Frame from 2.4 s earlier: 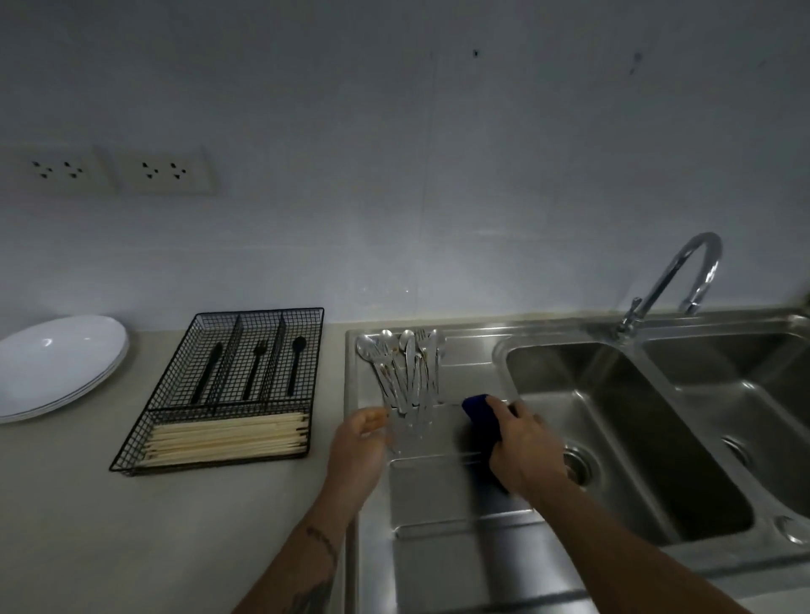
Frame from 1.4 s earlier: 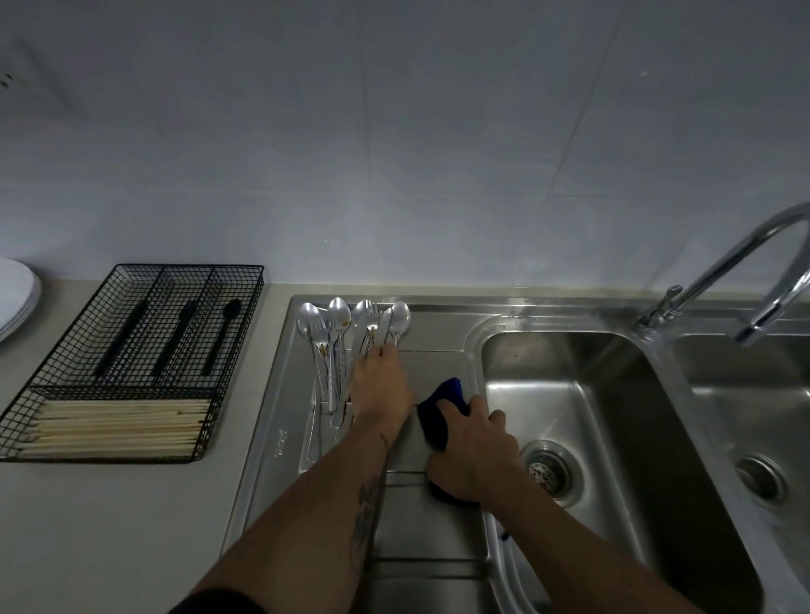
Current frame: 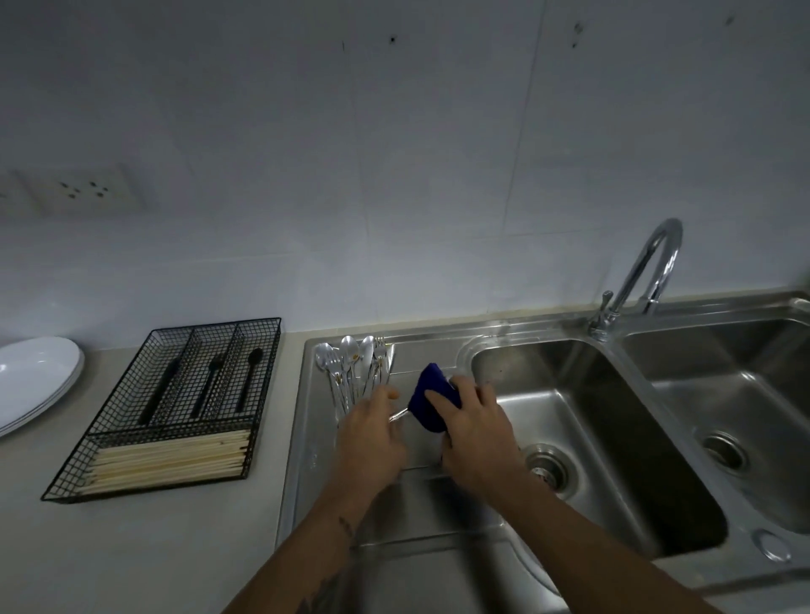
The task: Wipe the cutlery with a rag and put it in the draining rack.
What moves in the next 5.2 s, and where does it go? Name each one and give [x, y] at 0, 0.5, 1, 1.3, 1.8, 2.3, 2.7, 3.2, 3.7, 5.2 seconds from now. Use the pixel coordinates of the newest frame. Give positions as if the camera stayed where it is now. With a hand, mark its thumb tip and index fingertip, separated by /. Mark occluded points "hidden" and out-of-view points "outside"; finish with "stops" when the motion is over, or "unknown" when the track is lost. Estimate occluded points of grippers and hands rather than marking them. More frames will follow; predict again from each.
blue rag: [432, 398] [400, 405] [401, 422] [393, 423] [397, 427] [384, 436] [425, 427] [378, 424] [395, 429] [364, 430]
metal spoon: [400, 414] [354, 419] [357, 433] [345, 428] [331, 431] [346, 430] [346, 425] [352, 408] [346, 405] [328, 400]
left hand: [393, 431]/[397, 394] [348, 427]/[351, 396] [332, 429]/[352, 429] [325, 426]/[337, 406] [334, 433]/[331, 408] [350, 432]/[362, 402] [345, 428]/[356, 420] [354, 416]/[350, 411] [342, 409]/[346, 396] [312, 390]/[318, 396]
right hand: [449, 444]/[434, 395] [409, 465]/[400, 406] [411, 458]/[406, 397] [403, 467]/[393, 402] [410, 454]/[398, 396] [397, 466]/[389, 416] [427, 461]/[432, 408] [385, 463]/[383, 410] [391, 469]/[396, 416] [371, 484]/[368, 414]

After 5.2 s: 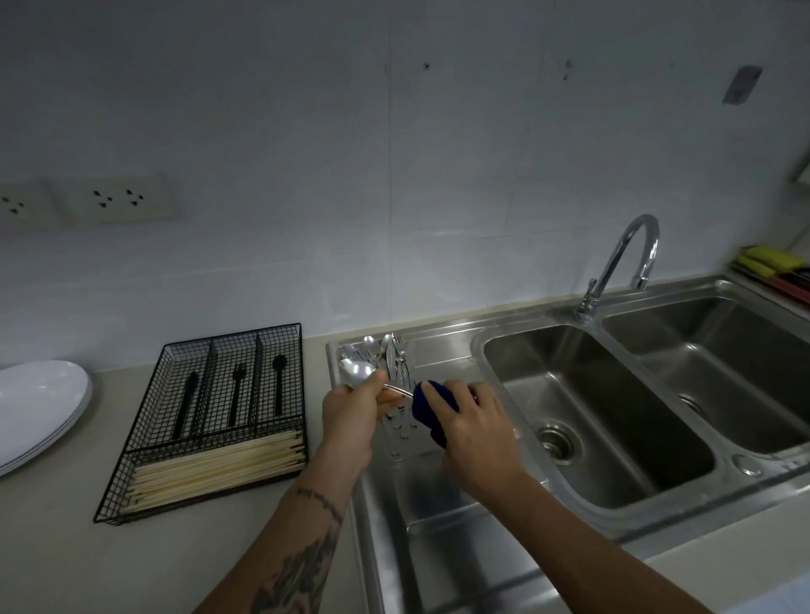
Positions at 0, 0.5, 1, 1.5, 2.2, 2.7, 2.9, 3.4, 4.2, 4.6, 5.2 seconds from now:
blue rag: [432, 408] [423, 408] [428, 412] [427, 411] [442, 413] [450, 419] [456, 428] [457, 400] [507, 394] [474, 412] [475, 414]
metal spoon: [390, 386] [282, 392] [284, 381] [290, 374] stops
metal spoon: [360, 372] [360, 372] [360, 372] [360, 372] [361, 369] [356, 389] [354, 397] [422, 408] [431, 412] [428, 418] [433, 419]
left hand: [382, 375]/[386, 381] [277, 388]/[287, 381] [282, 375]/[289, 369] [355, 377]/[360, 378] [372, 382]/[363, 379] [360, 390]/[361, 399] [353, 406]/[358, 413] [416, 413]/[425, 404] [409, 409]/[419, 420] [417, 418]/[429, 430] [439, 422]/[435, 432]
right hand: [445, 455]/[434, 393] [447, 465]/[430, 404] [432, 427]/[422, 388] [434, 435]/[433, 392] [445, 428]/[433, 400] [461, 443]/[441, 410] [466, 448]/[452, 415] [473, 439]/[457, 394] [518, 435]/[511, 380] [483, 455]/[471, 401] [490, 439]/[473, 392]

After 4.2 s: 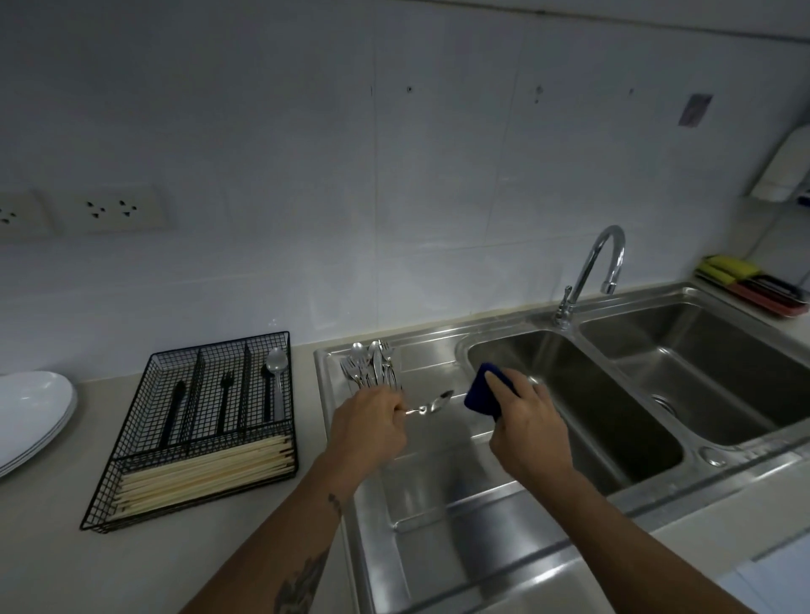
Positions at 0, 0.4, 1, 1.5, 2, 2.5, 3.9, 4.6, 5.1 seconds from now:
blue rag: [487, 391] [456, 409] [457, 411] [485, 399] [457, 423] [449, 419] [436, 425] [411, 414] [395, 399]
metal spoon: [415, 409] [412, 415] [416, 416] [403, 427] [409, 401] [411, 413] [405, 415] [371, 412] [270, 385]
left hand: [395, 408]/[404, 418] [402, 417]/[414, 427] [423, 419]/[420, 429] [415, 404]/[418, 406] [407, 406]/[411, 402] [406, 415]/[410, 407] [401, 425]/[406, 406] [361, 415]/[361, 401] [256, 355]/[268, 370]
right hand: [498, 429]/[491, 378] [466, 450]/[454, 399] [472, 434]/[456, 390] [495, 432]/[488, 382] [467, 482]/[454, 417] [461, 461]/[444, 407] [456, 485]/[432, 422] [435, 458]/[407, 408] [415, 435]/[393, 389]

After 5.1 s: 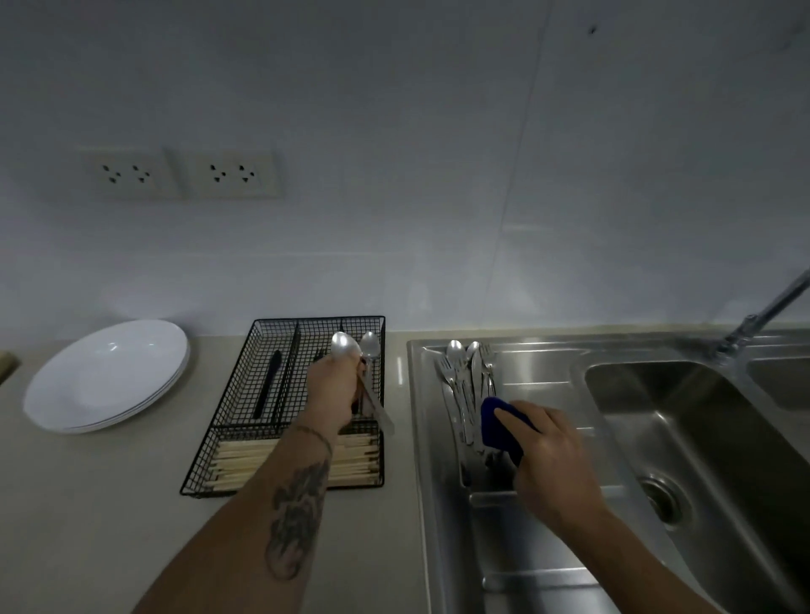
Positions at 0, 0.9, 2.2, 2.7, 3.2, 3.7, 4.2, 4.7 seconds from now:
blue rag: [501, 428] [518, 435] [529, 433] [518, 402] [557, 437] [571, 439] [583, 460] [571, 439]
metal spoon: [361, 377] [364, 367] [344, 379] stops
metal spoon: [459, 379] [459, 379] [450, 346] [474, 380] [519, 430] [534, 426] [553, 440] [559, 422]
left hand: [352, 345]/[362, 364] [367, 378]/[359, 359] [410, 316]/[416, 315] [435, 360]/[446, 355] [465, 398]/[475, 394] [480, 396]/[490, 390] [499, 405]/[509, 413] [504, 383]/[518, 391]
right hand: [521, 477]/[501, 416] [529, 469]/[519, 418] [542, 471]/[531, 424] [533, 451]/[521, 391] [564, 484]/[552, 434] [579, 492]/[569, 428] [587, 503]/[588, 449] [575, 491]/[570, 427]

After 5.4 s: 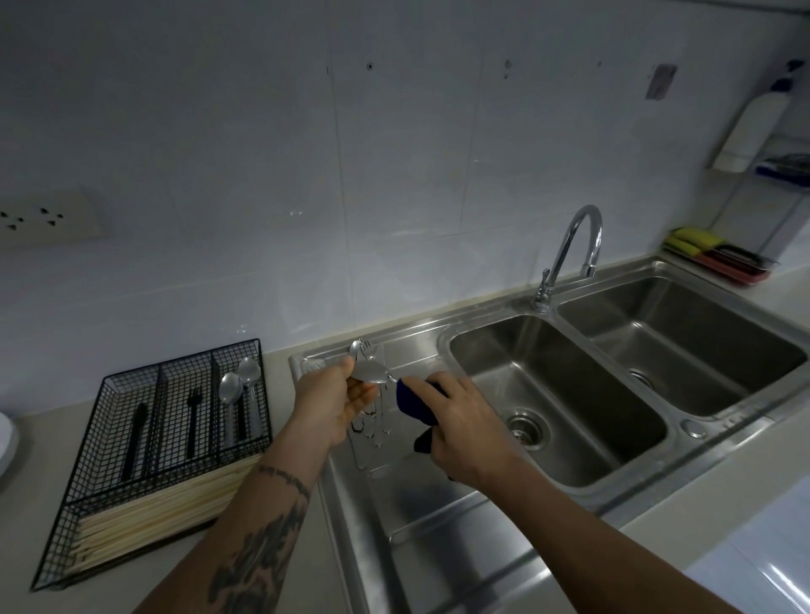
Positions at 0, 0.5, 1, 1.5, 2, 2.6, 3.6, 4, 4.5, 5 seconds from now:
blue rag: [418, 405] [443, 440] [457, 404] [488, 436] [445, 413] [442, 406] [463, 406] [408, 386] [381, 406] [407, 420]
metal spoon: [392, 379] [383, 382] [416, 409] [425, 415] [422, 406] [415, 406] [400, 408] [305, 397] [235, 398] [240, 406]
left hand: [352, 361]/[360, 367] [367, 364]/[384, 367] [410, 409]/[426, 410] [408, 421]/[431, 421] [411, 409]/[427, 415] [406, 404]/[420, 408] [388, 423]/[406, 425] [314, 425]/[319, 399] [238, 398]/[248, 407] [328, 379]/[338, 378]
right hand: [428, 433]/[408, 375] [447, 467]/[434, 414] [467, 432]/[451, 382] [493, 416]/[479, 387] [463, 444]/[444, 386] [459, 429]/[443, 389] [475, 407]/[453, 365] [433, 412]/[403, 374] [398, 413]/[374, 378] [421, 410]/[406, 377]

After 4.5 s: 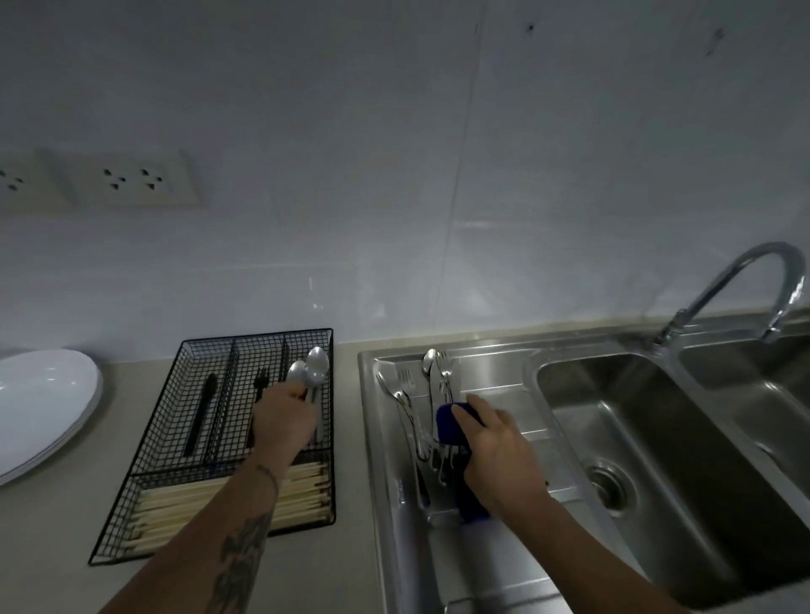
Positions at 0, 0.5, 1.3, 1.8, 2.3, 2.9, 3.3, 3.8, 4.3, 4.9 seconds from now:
blue rag: [458, 446] [485, 468] [505, 466] [508, 467] [508, 467] [514, 426] [530, 473] [531, 502] [537, 548] [566, 521]
metal spoon: [430, 390] [430, 390] [430, 390] [455, 385] [440, 388] [478, 412] [482, 452] [496, 501] [503, 498] [508, 496]
left hand: [304, 397]/[312, 409] [399, 394]/[410, 395] [445, 388]/[451, 398] [460, 383]/[459, 391] [442, 377]/[440, 389] [474, 420]/[484, 420] [473, 455]/[489, 456] [491, 501]/[504, 505] [476, 489]/[490, 508] [509, 499]/[512, 496]
right hand: [477, 460]/[455, 410] [504, 461]/[491, 415] [521, 449]/[506, 408] [516, 443]/[509, 407] [521, 444]/[511, 408] [528, 465]/[517, 403] [543, 496]/[536, 429] [559, 556]/[540, 487] [562, 548]/[552, 484] [575, 543]/[574, 475]

